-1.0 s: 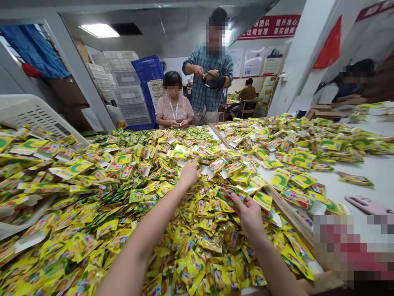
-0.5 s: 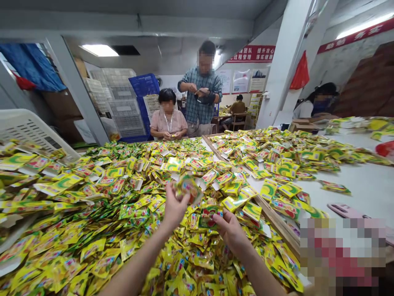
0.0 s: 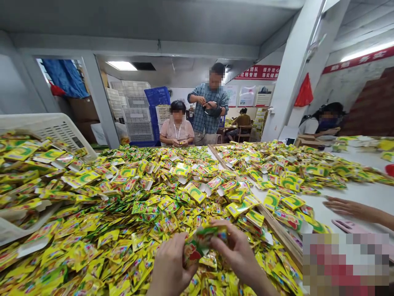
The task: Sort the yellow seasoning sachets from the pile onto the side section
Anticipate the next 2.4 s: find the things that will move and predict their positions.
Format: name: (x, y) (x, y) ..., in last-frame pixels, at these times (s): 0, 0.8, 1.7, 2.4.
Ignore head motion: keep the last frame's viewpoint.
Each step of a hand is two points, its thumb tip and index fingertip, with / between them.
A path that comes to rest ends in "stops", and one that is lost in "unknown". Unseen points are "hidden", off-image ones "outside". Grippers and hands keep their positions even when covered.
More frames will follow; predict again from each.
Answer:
small yellow-green printed carton: (194, 249) (183, 257) (185, 277) (181, 279)
bunch of yellow-green seasoning sachets: (212, 234) (210, 240) (197, 258) hidden
left hand: (190, 257)/(190, 238) (192, 260)/(177, 245) (192, 273)/(182, 256) (193, 277)/(179, 257)
right hand: (211, 240)/(208, 231) (210, 243)/(203, 237) (197, 262)/(185, 262) (182, 269)/(186, 257)

